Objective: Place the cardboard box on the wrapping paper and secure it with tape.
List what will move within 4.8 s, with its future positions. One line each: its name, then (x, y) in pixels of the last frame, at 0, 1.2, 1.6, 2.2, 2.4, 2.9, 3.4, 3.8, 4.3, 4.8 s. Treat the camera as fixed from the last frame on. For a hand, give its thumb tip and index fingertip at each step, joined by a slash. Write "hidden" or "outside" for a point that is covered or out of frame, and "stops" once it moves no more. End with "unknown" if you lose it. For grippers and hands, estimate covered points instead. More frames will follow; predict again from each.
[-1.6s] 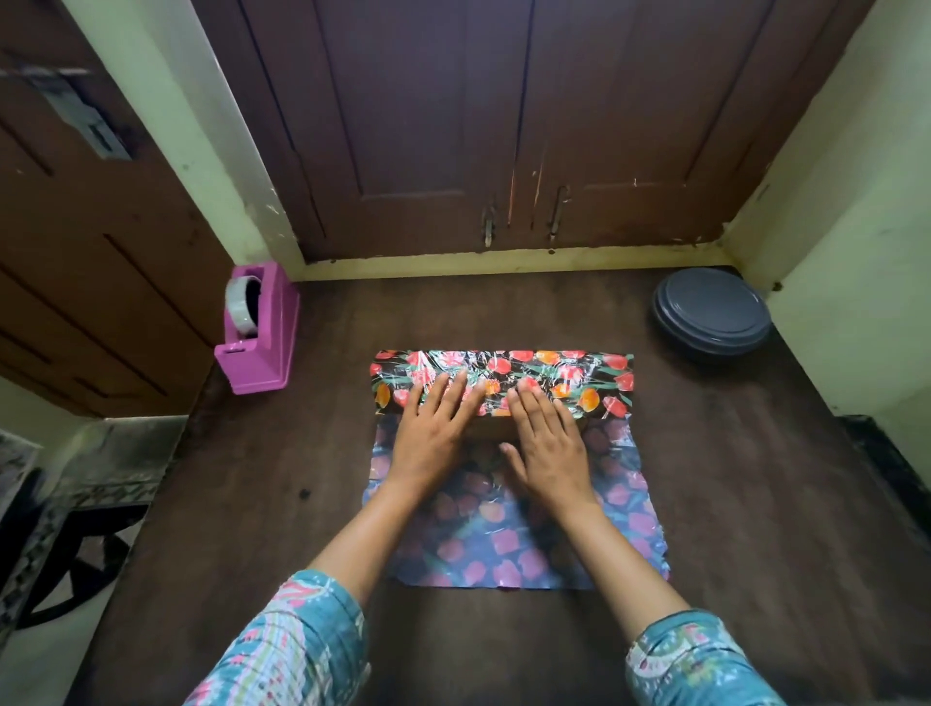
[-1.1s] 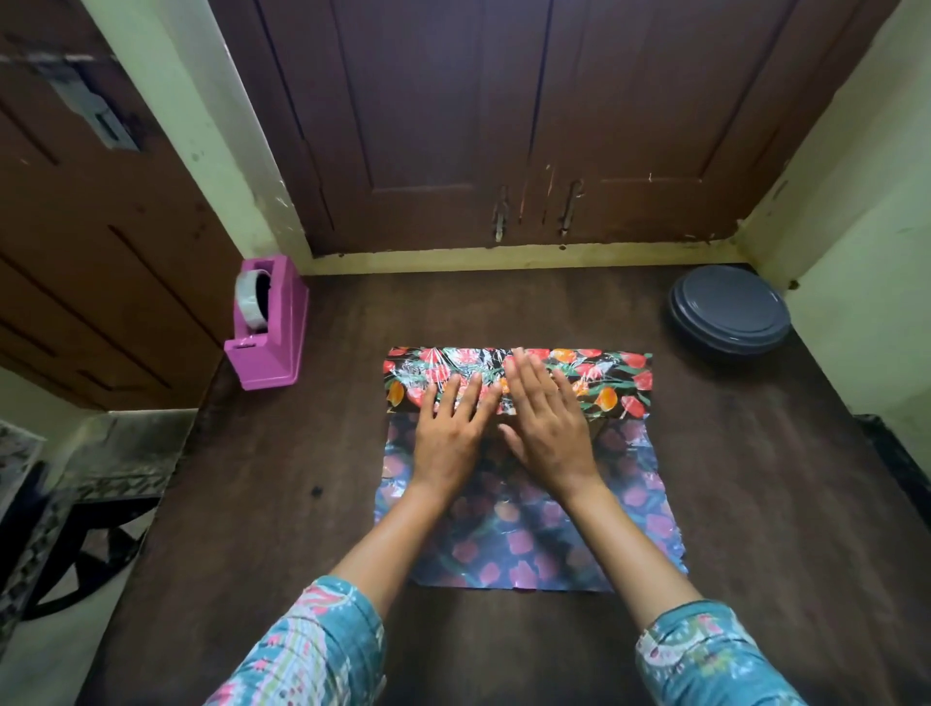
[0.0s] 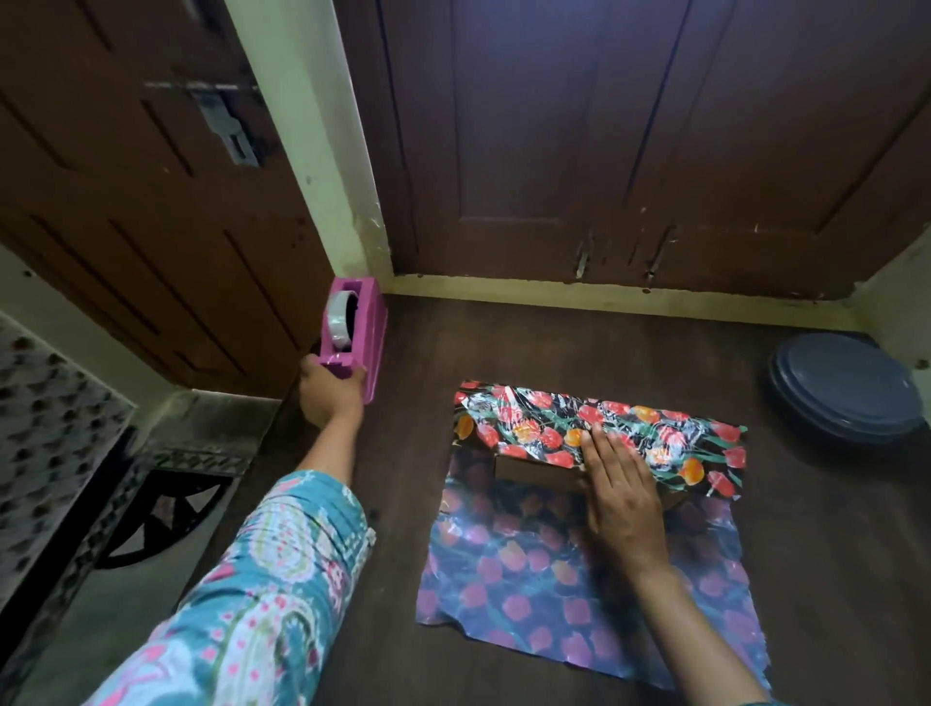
pink tape dispenser: (352, 338) (388, 456) stops
tulip-print wrapping paper: (582, 517) (585, 520) (584, 522) (584, 523) (583, 525) (588, 530) stops
strip of clear tape: hidden hidden hidden (359, 509) (360, 513) (555, 473) (583, 469) (587, 474) (589, 473) (576, 473)
left hand: (360, 368)/(319, 364) (354, 462)/(368, 467) (334, 464)/(344, 485) (360, 514)/(361, 530) (354, 512)/(355, 531) (552, 472)/(559, 489) (575, 466)/(585, 482) (583, 468)/(590, 484) (601, 461)/(590, 491) (571, 479)/(545, 498)
right hand: (589, 464)/(589, 436) (590, 477)/(590, 439) (593, 478)/(593, 436) (592, 482)/(591, 439) (591, 482)/(590, 444) (578, 480)/(597, 425) (592, 490)/(586, 455) (611, 488)/(605, 430) (616, 491)/(609, 430) (626, 497)/(609, 428)

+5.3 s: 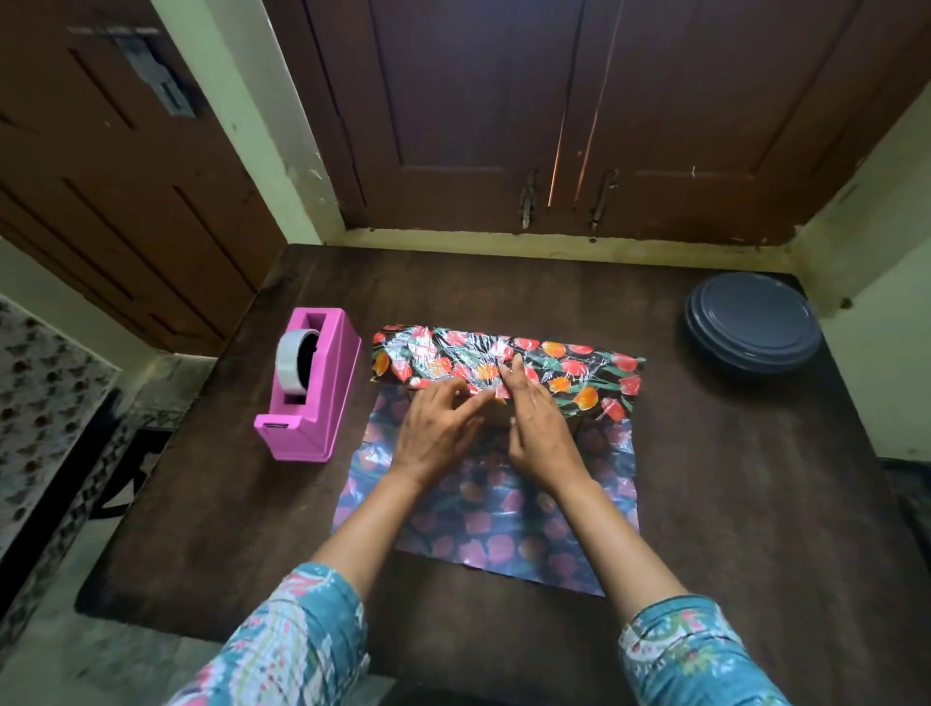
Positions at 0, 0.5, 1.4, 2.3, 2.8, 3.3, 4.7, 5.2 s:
strip of clear tape: hidden hidden hidden hidden (280, 432) (262, 496) (414, 386) (430, 391)
left hand: (476, 412)/(487, 384) (479, 430)/(498, 386) (263, 413)/(274, 412) (262, 401)/(265, 411) (282, 435)/(279, 441) (267, 488)/(268, 491) (413, 381)/(378, 350) (439, 398)/(435, 390)
right hand: (521, 420)/(513, 359) (518, 417)/(515, 356) (489, 413)/(497, 396) (493, 444)/(479, 389) (493, 440)/(478, 387) (494, 416)/(478, 381) (490, 425)/(474, 388) (493, 436)/(474, 387)

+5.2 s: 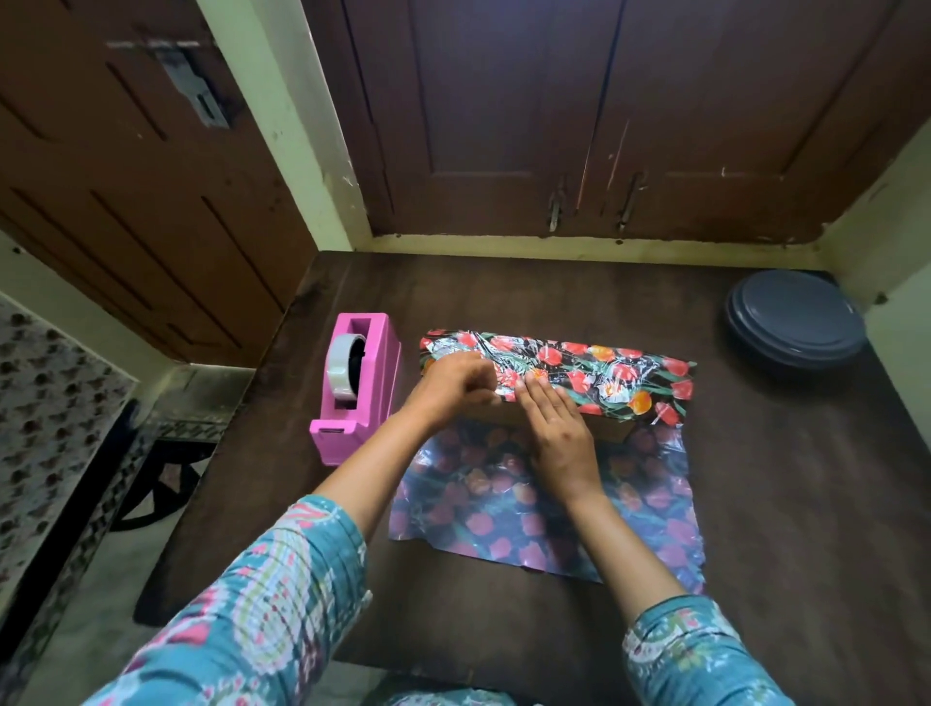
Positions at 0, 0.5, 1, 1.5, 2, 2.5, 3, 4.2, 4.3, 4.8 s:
left hand: (490, 399)/(487, 392) (470, 412)/(463, 383) (447, 400)/(452, 384) (498, 401)/(505, 379) (496, 402)/(503, 389) (523, 411)/(520, 400) (577, 530)/(583, 476) (328, 397)/(333, 411) (325, 396)/(333, 404) (317, 417)/(318, 425)
right hand: (543, 437)/(523, 388) (545, 437)/(523, 387) (546, 442)/(523, 386) (537, 440)/(521, 384) (618, 441)/(602, 394) (623, 420)/(603, 389) (616, 412)/(604, 383) stops

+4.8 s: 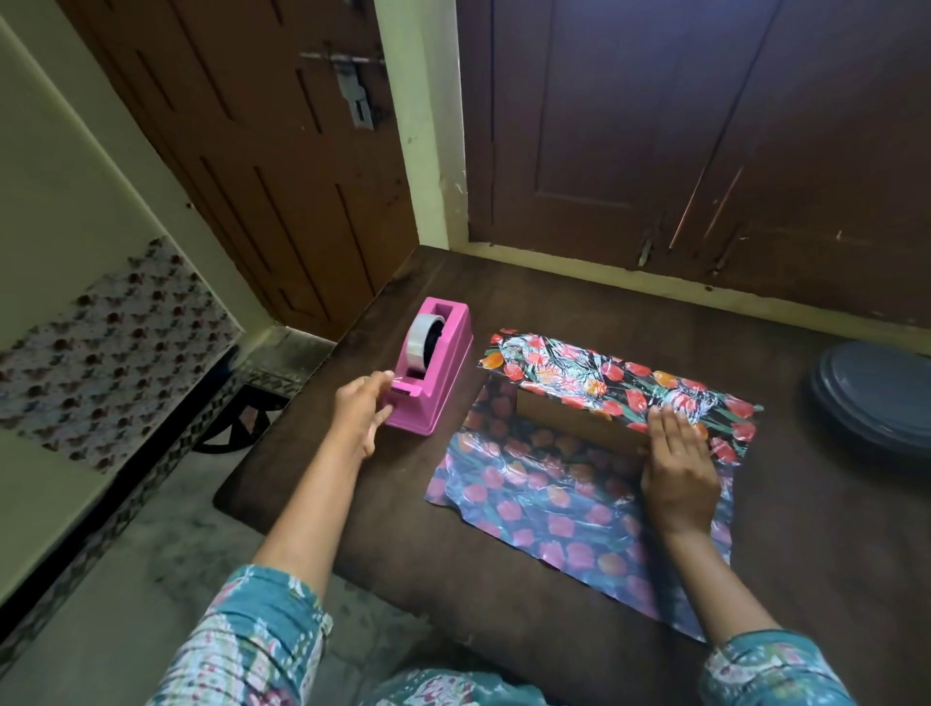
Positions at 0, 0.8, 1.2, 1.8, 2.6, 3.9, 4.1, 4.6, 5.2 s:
strip of clear tape: hidden (384, 428) (595, 396) (659, 429) (662, 432) (655, 437) hidden hidden hidden
left hand: (391, 376)/(391, 381) (387, 421)/(386, 434) (589, 397)/(579, 407) (652, 430)/(641, 427) (657, 418)/(637, 414) (653, 432)/(646, 413) (651, 430)/(642, 398) (627, 415)/(617, 373) (637, 432)/(638, 412)
right hand: (661, 447)/(663, 413) (665, 450)/(662, 411) (660, 447)/(654, 418) (674, 439)/(671, 432) (675, 446)/(678, 428) (672, 445)/(679, 425) (679, 460)/(676, 428) stops

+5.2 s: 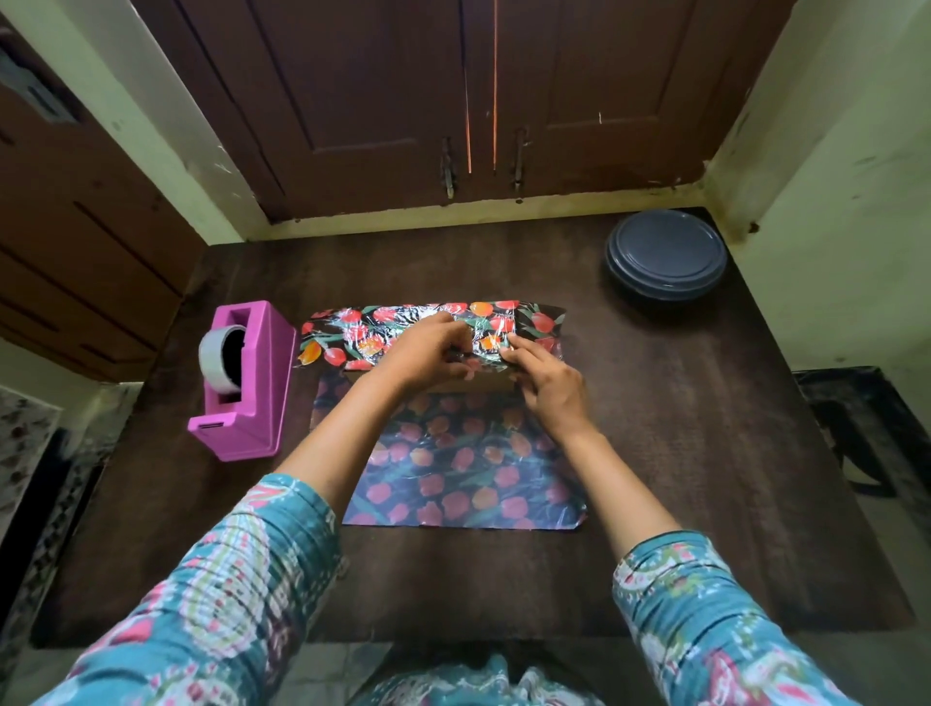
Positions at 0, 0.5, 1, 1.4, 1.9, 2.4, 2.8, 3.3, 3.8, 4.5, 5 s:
tulip-print wrapping paper: (444, 415) (441, 414) (442, 414) (441, 414) (440, 414) (438, 413) (441, 412) (431, 424) (434, 410) (432, 411) (434, 371)
brown cardboard box: (458, 384) (458, 384) (458, 384) (458, 384) (458, 384) (458, 384) (443, 380) (433, 408) (444, 380) (444, 380) (438, 347)
left hand: (468, 368)/(463, 349) (470, 378)/(461, 350) (470, 332)/(459, 332) (448, 387)/(443, 355) (427, 385)/(436, 330) (427, 389)/(428, 339) (410, 304)/(409, 298) (422, 338)/(410, 337) (406, 376)/(432, 293) (404, 379)/(433, 296) (406, 358)/(403, 280)
right hand: (518, 380)/(504, 353) (517, 379)/(504, 353) (520, 379)/(504, 354) (516, 377)/(503, 353) (474, 414)/(477, 370) (431, 471)/(448, 437) (426, 402)/(471, 379) (441, 368)/(504, 381) (423, 415)/(457, 395) (398, 493)/(414, 492) (449, 430)/(444, 428)

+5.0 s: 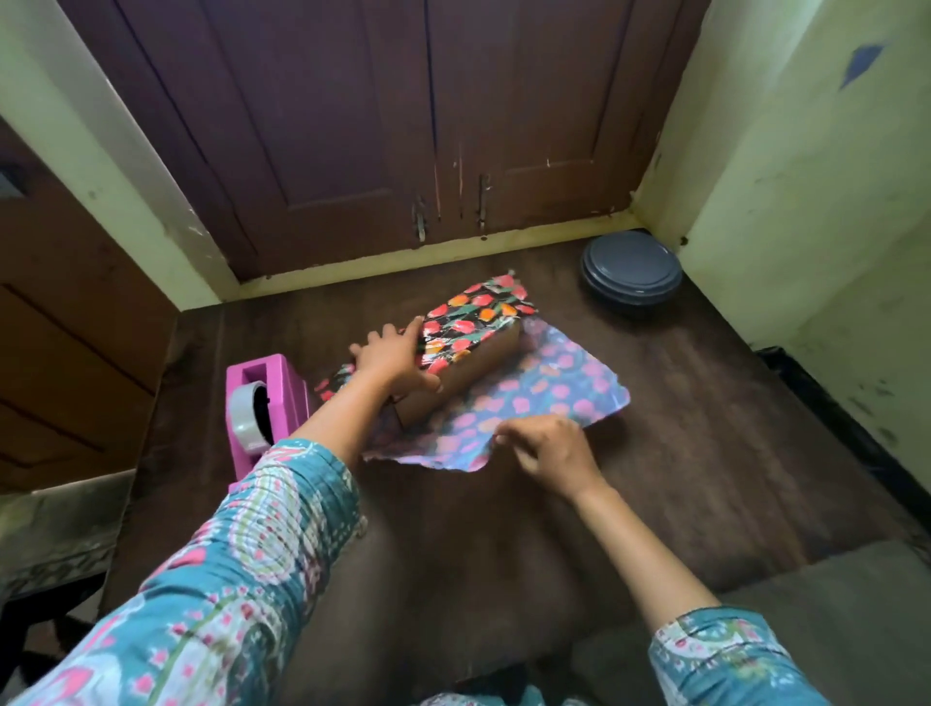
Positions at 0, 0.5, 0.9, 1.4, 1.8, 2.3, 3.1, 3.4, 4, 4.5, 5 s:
tulip-print wrapping paper: (473, 393) (487, 405) (492, 390) (465, 393) (468, 395) (462, 400) (470, 402) (475, 396) (467, 393) (464, 397) (473, 399)
brown cardboard box: (461, 373) (447, 373) (442, 378) (458, 408) (460, 410) (467, 424) (476, 423) stops
left hand: (437, 387)/(419, 315) (444, 368)/(395, 360) (421, 378)/(424, 409) (451, 446)/(462, 463) (467, 368)/(452, 359) (484, 393)/(463, 400) (423, 332)/(422, 328) (430, 338)/(422, 324) (423, 330)/(424, 310) (439, 324)/(455, 324) (451, 329)/(469, 331)
right hand: (509, 442)/(498, 444) (548, 380)/(542, 369) (452, 387)/(456, 379) (479, 384)/(477, 387) (491, 353)/(488, 346) (478, 359)/(477, 354) (461, 351)/(480, 355) (449, 384)/(445, 370) (449, 390)/(449, 378) (456, 382)/(458, 383) (480, 456)/(472, 388)

